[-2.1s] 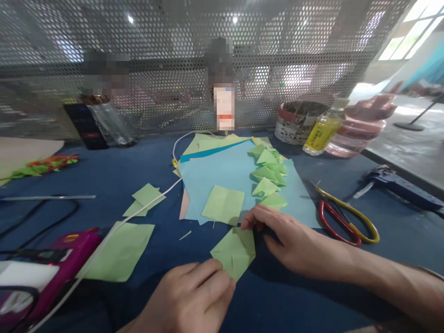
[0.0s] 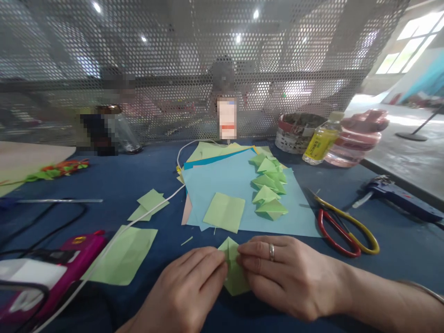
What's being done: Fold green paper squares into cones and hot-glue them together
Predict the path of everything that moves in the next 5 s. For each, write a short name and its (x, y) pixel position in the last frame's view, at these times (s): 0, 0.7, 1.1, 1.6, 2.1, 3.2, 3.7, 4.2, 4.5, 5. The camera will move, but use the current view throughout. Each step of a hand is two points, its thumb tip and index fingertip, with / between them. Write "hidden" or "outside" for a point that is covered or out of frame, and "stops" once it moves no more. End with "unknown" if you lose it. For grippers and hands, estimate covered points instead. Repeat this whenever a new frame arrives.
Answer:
folded green origami paper: (234, 266) (228, 262) (227, 261) (226, 260) (226, 258) (231, 259) (229, 260) (228, 262) stops
left hand: (218, 269)/(233, 267) (223, 289)/(235, 290) (221, 291)/(234, 290) (223, 292)/(238, 297) (232, 289)/(243, 287) (224, 283)/(232, 295) (226, 292)/(234, 301) (221, 292)/(232, 299) (217, 289)/(235, 293) (214, 290)/(233, 292)
right hand: (253, 281)/(253, 289) (241, 270)/(243, 275) (239, 263)/(245, 267) (239, 261)/(246, 265) (241, 261)/(247, 264) (253, 243)/(246, 250) (245, 257)/(239, 246) (242, 259)/(234, 265) (246, 266)/(246, 279) (249, 267)/(241, 283)

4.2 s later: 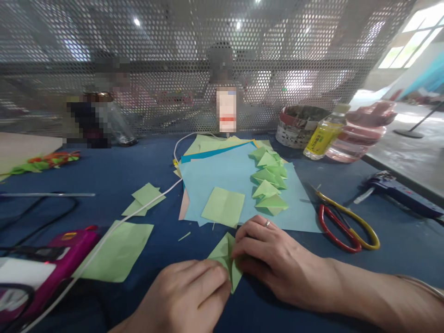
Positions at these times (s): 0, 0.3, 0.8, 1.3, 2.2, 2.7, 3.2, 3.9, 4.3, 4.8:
folded green origami paper: (228, 259) (230, 259) (231, 260) (233, 259) (233, 258) (233, 257) (234, 259) (237, 263) (238, 264) (236, 254)
left hand: (221, 291)/(232, 296) (216, 289)/(235, 291) (213, 289)/(233, 290) (225, 303)/(236, 295) (228, 294)/(240, 290) (232, 299)/(238, 292) (223, 300)/(237, 298) (225, 291)/(238, 298) (218, 291)/(236, 295) (214, 281)/(241, 270)
right hand: (243, 256)/(234, 262) (246, 263)/(246, 276) (250, 264)/(241, 281) (252, 266)/(241, 279) (251, 267)/(240, 285) (259, 269)/(238, 283) (260, 273)/(254, 286) (257, 249)/(235, 257) (255, 249)/(243, 260) (254, 259)/(243, 270)

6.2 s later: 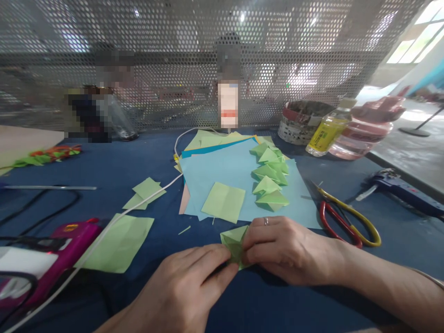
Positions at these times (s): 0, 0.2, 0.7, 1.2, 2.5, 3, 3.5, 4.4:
left hand: (217, 278)/(242, 267) (222, 278)/(243, 268) (232, 272)/(241, 268) (224, 282)/(244, 277) (215, 272)/(242, 265) (219, 276)/(246, 267) (222, 275)/(242, 270) (219, 278)/(241, 275)
right hand: (256, 253)/(247, 271) (256, 253)/(247, 270) (259, 269)/(260, 273) (259, 272)/(254, 276) (255, 249)/(248, 264) (257, 253)/(250, 268) (254, 256)/(252, 267) (254, 258)/(254, 270)

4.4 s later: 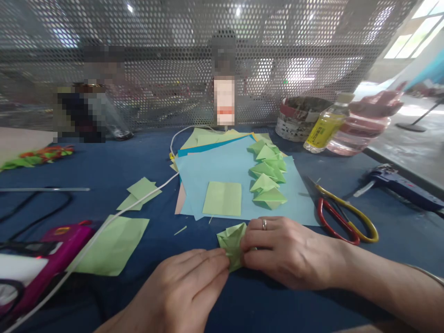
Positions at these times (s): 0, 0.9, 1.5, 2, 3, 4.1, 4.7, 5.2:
left hand: (214, 280)/(238, 275) (228, 273)/(242, 270) (222, 279)/(241, 274) (210, 275)/(237, 265) (212, 279)/(241, 265) (209, 278)/(237, 270) (216, 280)/(241, 264) (226, 280)/(242, 267)
right hand: (251, 258)/(251, 269) (256, 262)/(262, 271) (260, 257)/(259, 271) (254, 237)/(246, 244) (247, 250)/(237, 253) (255, 251)/(244, 266) (256, 252)/(245, 268) (257, 256)/(240, 266)

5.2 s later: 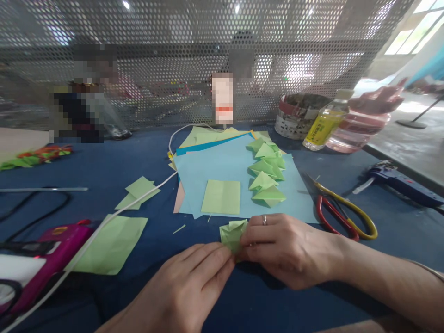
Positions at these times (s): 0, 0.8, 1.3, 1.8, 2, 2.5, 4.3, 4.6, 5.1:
folded green origami paper: (234, 238) (235, 241) (235, 240) (238, 241) (239, 241) (231, 258) (224, 269) (231, 269) (227, 259)
left hand: (224, 278)/(240, 264) (220, 277)/(238, 268) (222, 272)/(238, 269) (215, 272)/(238, 267) (207, 269)/(236, 262) (207, 243)/(229, 231) (226, 242)/(245, 232) (225, 244)/(236, 249) (213, 230)/(212, 242)
right hand: (255, 254)/(238, 263) (257, 257)/(260, 270) (255, 256)/(258, 267) (257, 217)/(242, 217) (250, 220)/(248, 219) (243, 239)/(249, 236) unknown

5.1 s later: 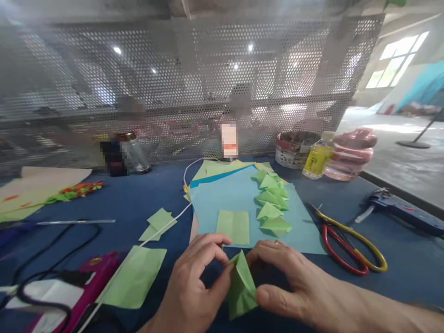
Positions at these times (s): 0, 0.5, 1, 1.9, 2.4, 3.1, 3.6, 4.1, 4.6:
folded green origami paper: (241, 286) (243, 278) (244, 279) (241, 269) (241, 269) (242, 269) (243, 273) (244, 269) (244, 269)
left hand: (227, 259)/(227, 271) (235, 266)/(239, 254) (227, 278)/(239, 291) (231, 266)/(232, 270) (232, 270)/(237, 263) (237, 271)/(235, 277) (232, 269)/(237, 280) (233, 268)/(234, 277) (229, 267)/(230, 281)
right hand: (251, 295)/(249, 281) (253, 271)/(251, 274) (263, 273)/(262, 290) (252, 271)/(248, 263) (255, 272)/(244, 263) (254, 270)/(249, 270) (255, 267)/(254, 278) (258, 265)/(253, 272) (255, 269)/(254, 273)

